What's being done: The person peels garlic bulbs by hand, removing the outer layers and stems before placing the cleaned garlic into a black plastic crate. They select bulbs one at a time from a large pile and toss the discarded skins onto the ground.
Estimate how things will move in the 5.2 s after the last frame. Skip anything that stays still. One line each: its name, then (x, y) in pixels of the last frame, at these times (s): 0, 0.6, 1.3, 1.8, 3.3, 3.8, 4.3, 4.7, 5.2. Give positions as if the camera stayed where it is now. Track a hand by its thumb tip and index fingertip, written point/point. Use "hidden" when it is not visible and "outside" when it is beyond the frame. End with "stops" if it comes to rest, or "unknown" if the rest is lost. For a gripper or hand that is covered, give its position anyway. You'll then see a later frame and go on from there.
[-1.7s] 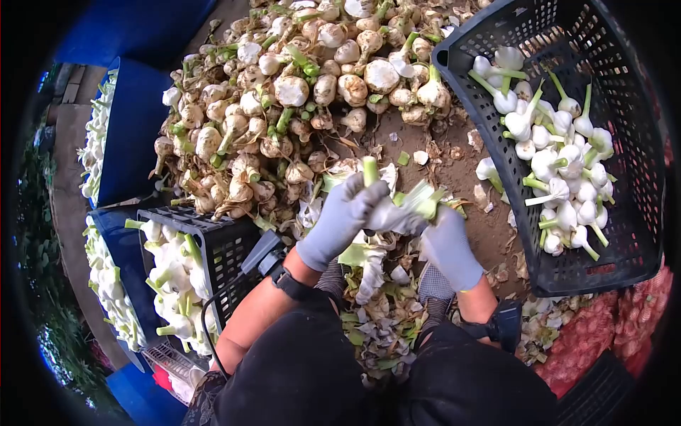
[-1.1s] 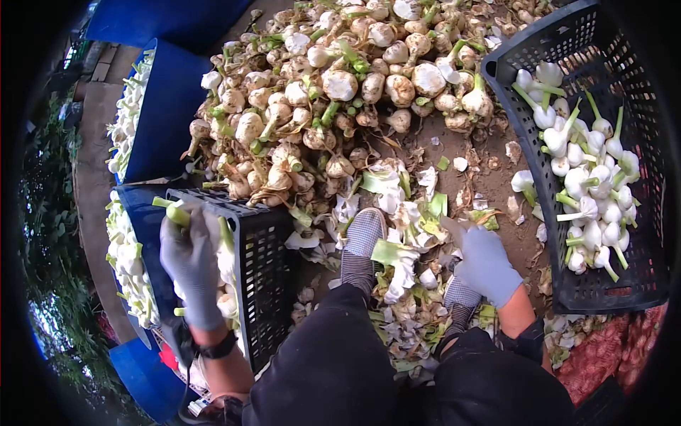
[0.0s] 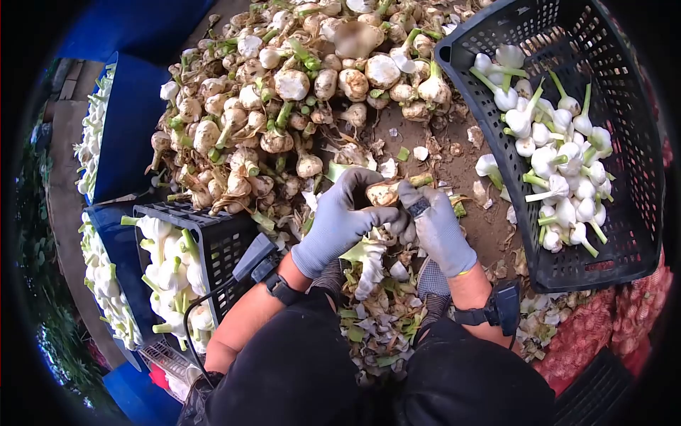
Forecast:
garlic bulb with green stem: (384, 193) (379, 197) (353, 184) (387, 186) hidden hidden hidden hidden hidden
garlic bulb with green stem: hidden hidden hidden hidden (380, 197) (372, 203) (365, 194) (612, 188) (595, 173)
garlic bulb with green stem: (309, 165) (309, 165) (309, 165) (309, 165) (309, 165) (309, 165) (309, 165) (322, 163) (334, 161)
small dark-handled knife: (417, 207) (409, 214) hidden hidden (421, 213) (411, 227) hidden hidden hidden
left hand: (394, 214)/(378, 181) (387, 208)/(382, 177) (327, 167)/(351, 162) (386, 167)/(384, 165) (389, 207)/(390, 173) (362, 176)/(370, 168) (358, 165)/(377, 163) (348, 107)/(355, 87) (344, 174)/(345, 151)
right hand: (402, 194)/(391, 201) (397, 206)/(392, 204) (403, 263)/(405, 256) (412, 202)/(410, 190) (410, 203)/(400, 207) (397, 217)/(385, 209) (394, 278)/(391, 274) (389, 200)/(385, 179) (396, 259)/(388, 253)

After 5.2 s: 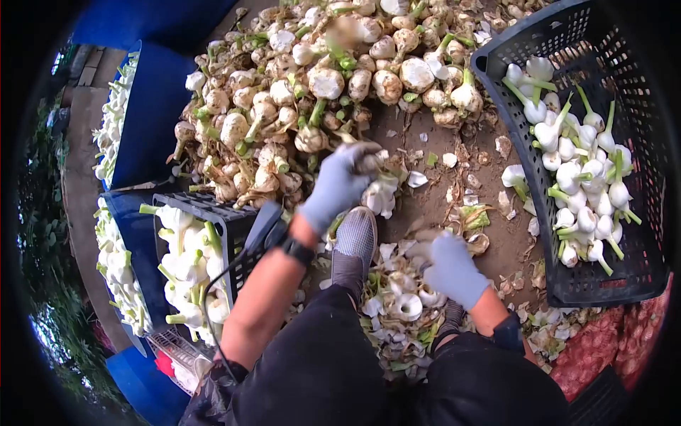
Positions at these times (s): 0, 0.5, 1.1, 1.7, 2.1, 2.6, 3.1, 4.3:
garlic bulb with green stem: (367, 163) (415, 217) (407, 199) (411, 211) (386, 193) (531, 175) hidden hidden
garlic bulb with green stem: hidden (353, 153) (353, 153) (353, 153) (353, 153) (353, 153) (365, 151) (388, 203)
small dark-handled knife: hidden (448, 221) (441, 229) (447, 241) (446, 239) (445, 237) (445, 235) (430, 222)
left hand: (375, 177)/(378, 154) (422, 245)/(425, 192) (390, 192)/(400, 165) (428, 231)/(429, 193) (363, 169)/(398, 163) (478, 179)/(484, 150) (374, 165)/(377, 132) (387, 207)/(391, 175)
right hand: (421, 265)/(413, 258) (442, 200)/(426, 216) (443, 214)/(435, 204) (438, 237)/(423, 216) (438, 257)/(440, 252) (432, 233)/(420, 223) (439, 229)/(426, 205) (427, 214)/(421, 205)

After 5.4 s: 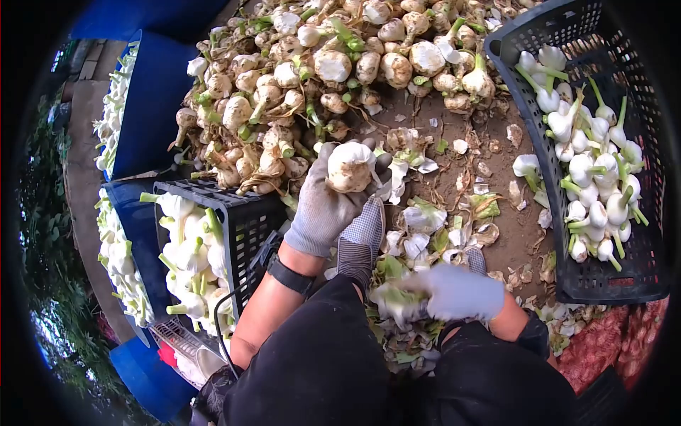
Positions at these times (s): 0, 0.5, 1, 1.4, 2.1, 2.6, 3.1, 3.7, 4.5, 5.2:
garlic bulb with green stem: (350, 167) (368, 179) (376, 168) (392, 181) (163, 263) hidden hidden hidden hidden hidden
garlic bulb with green stem: hidden hidden hidden hidden hidden (359, 182) (427, 190) (441, 192) (443, 172) (437, 119)
small dark-handled knife: hidden (443, 205) (451, 192) (478, 159) (415, 214) (437, 217) (452, 201) (479, 210) hidden hidden
left hand: (322, 147)/(367, 143) (345, 160)/(376, 154) (347, 154)/(376, 152) (359, 160)/(395, 158) (192, 250)/(168, 223) (378, 209)/(366, 144) (427, 213)/(436, 168) (451, 214)/(445, 171) (437, 146)/(444, 123) (436, 98)/(448, 93)
right hand: (410, 306)/(402, 289) (421, 199)/(409, 192) (444, 193)/(443, 160) (466, 150)/(461, 146) (411, 202)/(402, 189) (414, 208)/(399, 218) (440, 182)/(432, 189) (466, 198)/(459, 211) (459, 197)/(453, 186) (452, 250)/(443, 234)

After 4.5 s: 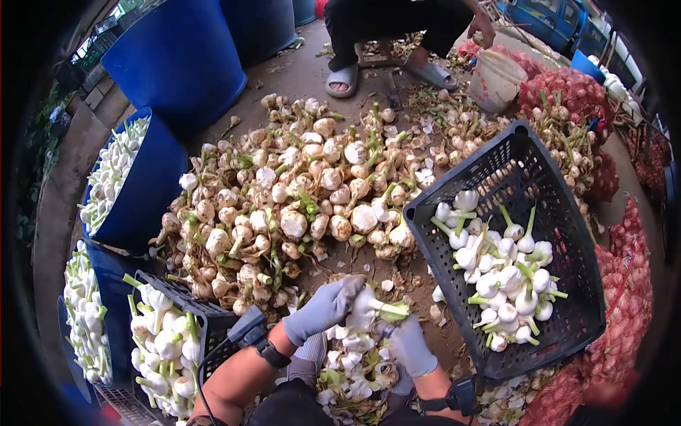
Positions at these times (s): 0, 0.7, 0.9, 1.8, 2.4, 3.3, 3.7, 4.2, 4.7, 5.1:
garlic bulb with green stem: (363, 309) (357, 278) (494, 251) hidden hidden hidden hidden hidden hidden hidden
garlic bulb with green stem: hidden hidden hidden hidden (376, 310) (341, 305) (341, 313) (332, 311) (501, 303) (480, 307)
small dark-handled knife: hidden hidden hidden hidden hidden hidden hidden hidden (361, 357) (374, 329)
left hand: (357, 294)/(366, 276) (356, 267)/(367, 258) (402, 214)/(404, 190) (358, 246)/(354, 242) (379, 325)/(384, 290) (322, 288)/(345, 287) (329, 298)/(333, 288) (317, 289)/(341, 293) (355, 250)/(342, 217) (328, 264)/(317, 236)
right hand: (374, 324)/(370, 317) (380, 361)/(373, 350) (370, 363)/(354, 343) (387, 304)/(379, 290) (387, 295)/(378, 307) (365, 320)/(362, 299) (353, 339)/(343, 330) (374, 351)/(362, 342) (358, 359)/(341, 333) (364, 323)/(357, 309)

